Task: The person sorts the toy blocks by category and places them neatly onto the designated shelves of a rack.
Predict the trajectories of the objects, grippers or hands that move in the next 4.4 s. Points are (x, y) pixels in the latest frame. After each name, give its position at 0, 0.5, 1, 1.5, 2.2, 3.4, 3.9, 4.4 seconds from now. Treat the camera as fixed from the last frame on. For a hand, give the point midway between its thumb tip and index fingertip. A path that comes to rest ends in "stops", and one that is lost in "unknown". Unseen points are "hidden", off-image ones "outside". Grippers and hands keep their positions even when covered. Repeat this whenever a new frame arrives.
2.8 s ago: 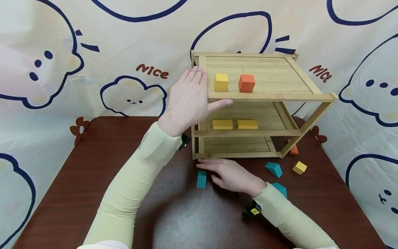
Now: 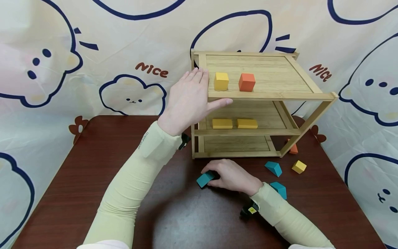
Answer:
teal triangular block: (205, 179) (208, 173) (210, 169) (213, 165) (216, 157) (214, 146) stops
right hand: (201, 179) (203, 174) (206, 169) (209, 164) (213, 157) (210, 146) stops

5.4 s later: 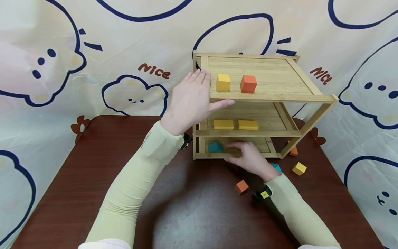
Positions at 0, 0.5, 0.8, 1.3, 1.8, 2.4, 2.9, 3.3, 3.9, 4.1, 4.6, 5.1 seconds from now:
orange cube: (242, 187) (242, 187) (242, 187) (242, 187) (242, 187) (242, 187) (241, 188) (241, 184) (241, 176) (241, 174) (243, 169) (246, 163)
right hand: (221, 152) (229, 157) (233, 160) (235, 166) (235, 175) (233, 186) (232, 190) (233, 185) (234, 177) (235, 174) (238, 169) (239, 163)

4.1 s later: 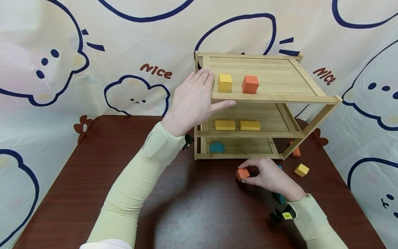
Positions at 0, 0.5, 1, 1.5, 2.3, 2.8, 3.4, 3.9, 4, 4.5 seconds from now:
orange cube: (243, 174) (245, 169) (247, 164) (249, 156) (252, 146) (263, 134) (280, 120) (294, 102) (294, 98) (293, 84)
right hand: (236, 175) (239, 169) (241, 164) (242, 158) (245, 148) (258, 136) (277, 122) (290, 103) (291, 100) (288, 85)

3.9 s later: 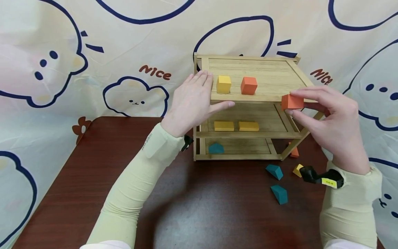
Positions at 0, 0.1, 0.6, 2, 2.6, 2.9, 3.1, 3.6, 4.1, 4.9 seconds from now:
orange cube: (292, 102) (292, 99) (291, 85) (272, 86) stops
right hand: (288, 103) (289, 100) (286, 85) (266, 82) (275, 78) (280, 80) (282, 83) (285, 95) (284, 109) (277, 127)

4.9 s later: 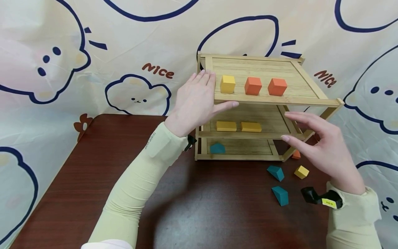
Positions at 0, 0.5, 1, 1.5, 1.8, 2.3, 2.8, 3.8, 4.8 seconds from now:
teal triangular block: (276, 173) (276, 173) (276, 173) (276, 173) (276, 173) (276, 173) (276, 173) (274, 171) (272, 164)
right hand: (281, 128) (280, 133) (280, 136) (280, 146) (279, 152) (275, 160) (273, 166) (272, 169) (270, 164)

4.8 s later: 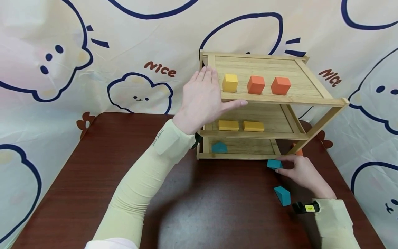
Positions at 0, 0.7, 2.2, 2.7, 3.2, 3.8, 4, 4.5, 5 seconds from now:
teal triangular block: (274, 164) (268, 159) (247, 150) (242, 148) stops
right hand: (272, 164) (267, 159) (245, 150) (241, 148) (237, 146) (237, 146) (237, 146) (241, 143) (250, 149)

